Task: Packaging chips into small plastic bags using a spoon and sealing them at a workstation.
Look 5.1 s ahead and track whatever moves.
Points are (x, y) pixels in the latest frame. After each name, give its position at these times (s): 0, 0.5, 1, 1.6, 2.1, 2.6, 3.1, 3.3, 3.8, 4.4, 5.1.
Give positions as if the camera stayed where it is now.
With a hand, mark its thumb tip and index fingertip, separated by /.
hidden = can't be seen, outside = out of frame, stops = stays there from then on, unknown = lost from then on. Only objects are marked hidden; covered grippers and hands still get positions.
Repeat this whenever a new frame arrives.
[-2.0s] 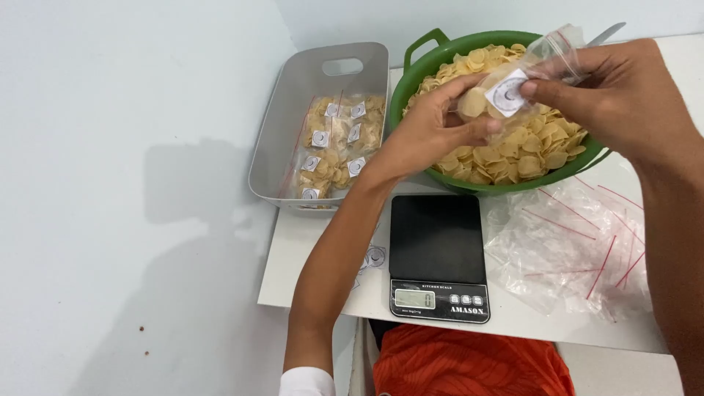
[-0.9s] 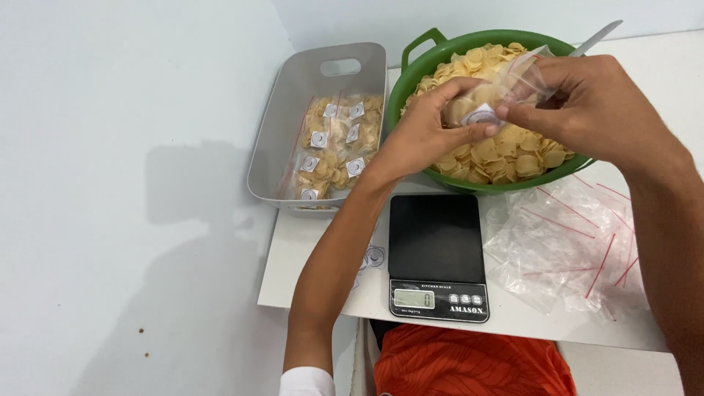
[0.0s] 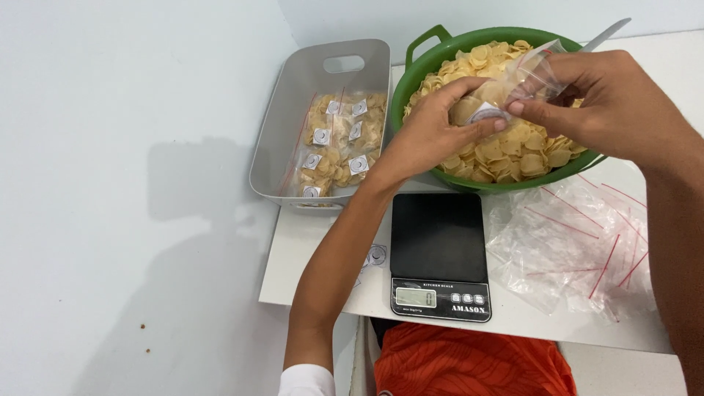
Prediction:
labeled zip bag of chips: (504, 92) (515, 86) (502, 70) (493, 69) (497, 66) (503, 67) (501, 74) (497, 85) (505, 107) (511, 111) (481, 98)
left hand: (506, 122)/(499, 83) (506, 131)/(494, 114) (506, 99)/(497, 81) (502, 110)/(486, 70) (502, 98)/(488, 62) (497, 101)/(495, 72) (498, 93)/(501, 66) (484, 86)/(491, 64) (493, 97)/(501, 91) (491, 93)/(492, 106) (477, 78)/(480, 60)
right hand: (512, 107)/(520, 113) (541, 51)/(575, 17) (502, 96)/(498, 72) (500, 101)/(491, 71) (508, 97)/(492, 98) (502, 100)/(499, 72) (529, 58)/(537, 94) (531, 63)/(519, 74) (527, 78)/(525, 100) (510, 75)/(528, 112) (506, 86)/(481, 104)

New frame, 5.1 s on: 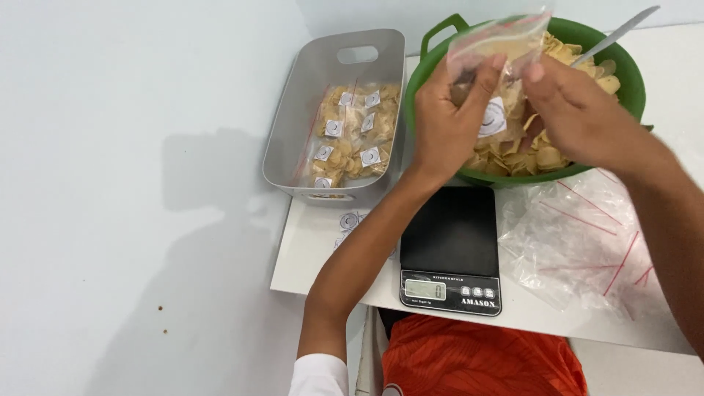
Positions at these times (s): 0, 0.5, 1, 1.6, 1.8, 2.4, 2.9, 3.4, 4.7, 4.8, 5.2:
labeled zip bag of chips: (499, 86) (505, 80) (492, 85) (512, 100) (513, 99) (505, 103) (505, 106) (504, 110) (491, 112) (496, 114) (514, 106)
left hand: (496, 64)/(500, 46) (487, 58)/(485, 107) (475, 59)/(490, 50) (506, 80)/(516, 79) (522, 85)/(512, 94) (507, 67)/(512, 107) (522, 77)/(515, 102) (504, 73)/(508, 108) (466, 69)/(487, 91) (465, 71)/(485, 97) (514, 85)/(516, 99)
right hand: (527, 72)/(499, 93) (532, 52)/(522, 83) (515, 65)/(488, 68) (526, 68)/(526, 108) (539, 69)/(516, 95) (527, 73)/(505, 104) (517, 74)/(492, 91) (529, 67)/(502, 99) (489, 93)/(496, 105) (486, 96)/(488, 112) (524, 68)/(500, 84)

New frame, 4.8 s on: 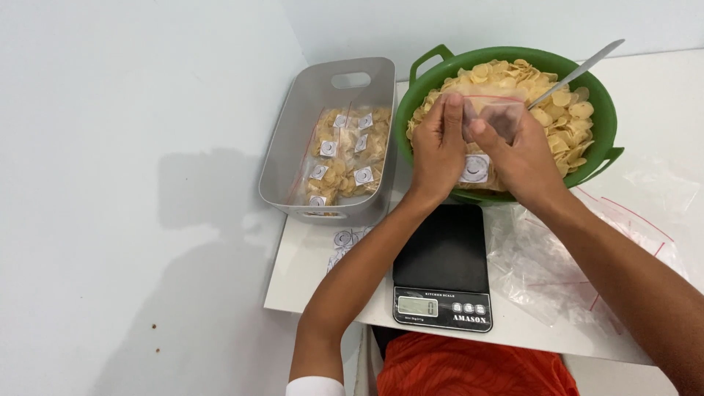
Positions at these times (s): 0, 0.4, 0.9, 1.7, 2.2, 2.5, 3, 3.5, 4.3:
labeled zip bag of chips: (480, 137) (496, 131) (491, 136) (487, 133) (485, 131) (482, 138) (485, 137) (480, 139) (474, 135)
left hand: (450, 99)/(469, 122) (495, 112)/(498, 124) (496, 100)/(498, 113) (502, 115)/(495, 108) (478, 99)/(471, 98) (494, 108)/(488, 105) (493, 110)/(486, 103) (490, 108)/(485, 107) (480, 104)/(476, 102)
right hand: (469, 122)/(473, 136) (503, 97)/(482, 111) (515, 97)/(485, 139) (515, 103)/(496, 119) (532, 94)/(502, 114) (525, 97)/(501, 117) (523, 93)/(524, 106) (503, 101)/(500, 93) (490, 112)/(475, 129)

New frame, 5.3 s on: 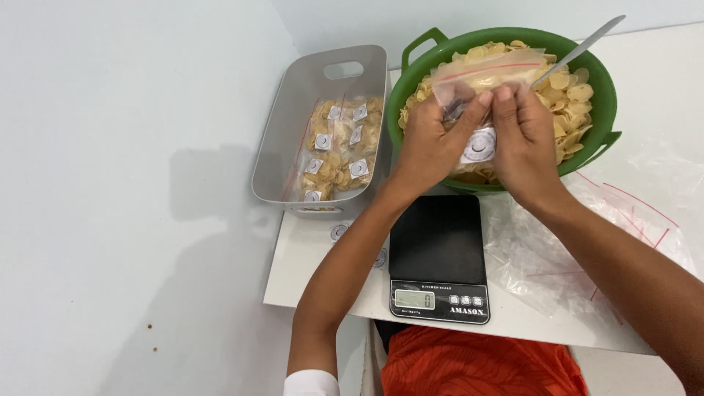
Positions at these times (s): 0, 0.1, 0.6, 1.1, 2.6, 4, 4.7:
labeled zip bag of chips: (484, 114) (482, 116) (485, 124) (490, 126) (484, 133) (491, 118) (486, 133)
left hand: (486, 105)/(483, 114) (489, 96)/(493, 109) (481, 100)/(488, 104) (498, 110)/(495, 94) (483, 105)/(477, 92) (480, 108)/(472, 133) (489, 109)/(482, 131)
right hand: (511, 88)/(485, 110) (509, 90)/(484, 108) (511, 84)/(492, 104) (523, 86)/(506, 97) (517, 88)/(512, 94) (519, 89)/(495, 116) (510, 91)/(483, 113)

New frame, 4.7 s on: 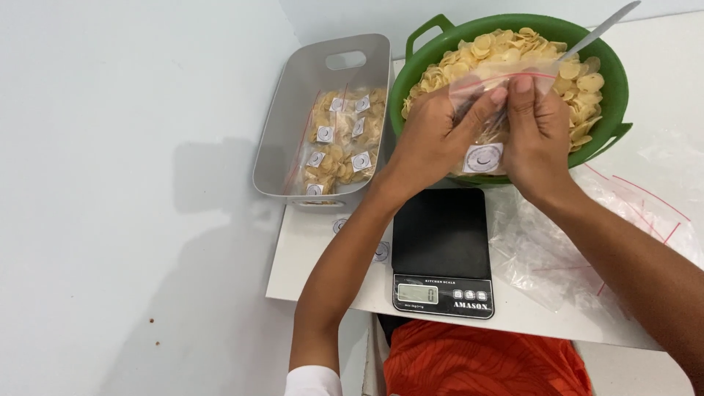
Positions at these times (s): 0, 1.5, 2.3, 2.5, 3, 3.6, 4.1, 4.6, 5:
labeled zip bag of chips: (494, 122) (488, 125) (486, 125) (487, 122) (488, 120) (491, 117) (488, 115) (499, 114) (507, 69)
left hand: (498, 97)/(490, 120) (497, 97)/(481, 89) (488, 88)/(483, 80) (483, 88)/(474, 83) (475, 82)/(469, 78) (469, 73)/(469, 84) (464, 73)/(477, 98) (469, 83)/(489, 83) (487, 105)/(470, 65)
right hand: (520, 78)/(491, 102) (521, 83)/(504, 85) (520, 81)/(500, 86) (527, 79)/(509, 86) (532, 76)/(513, 80) (536, 75)/(515, 79) (532, 74)/(510, 77) (538, 67)/(519, 74) (595, 35)/(574, 46)

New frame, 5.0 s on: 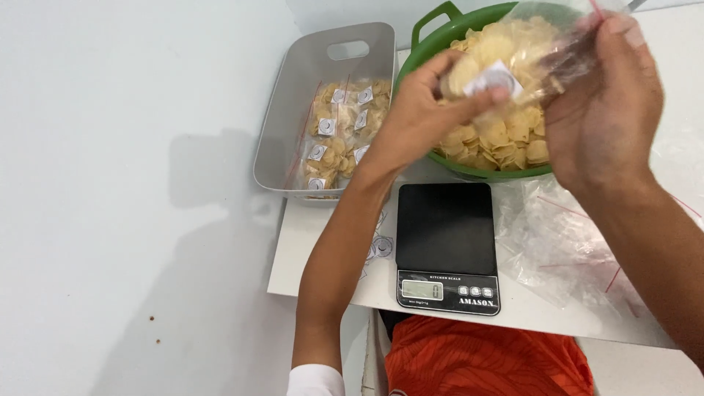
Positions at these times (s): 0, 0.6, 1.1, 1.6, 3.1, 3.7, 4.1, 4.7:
labeled zip bag of chips: (517, 61) (498, 81) (493, 81) (497, 78) (499, 54) (507, 55) (505, 56) (507, 61)
left hand: (497, 99)/(477, 56) (473, 64)/(428, 100) (462, 73)/(460, 70) (468, 67)/(472, 54) (474, 92)/(465, 39) (484, 94)/(475, 40) (480, 85)/(473, 47) (465, 55)/(482, 55)
right hand: (611, 25)/(589, 37) (514, 76)/(506, 56) (509, 71)/(519, 68) (524, 53)/(508, 55) (506, 71)/(512, 38) (527, 44)/(527, 31) (532, 41)/(528, 35) (547, 28)/(524, 32)

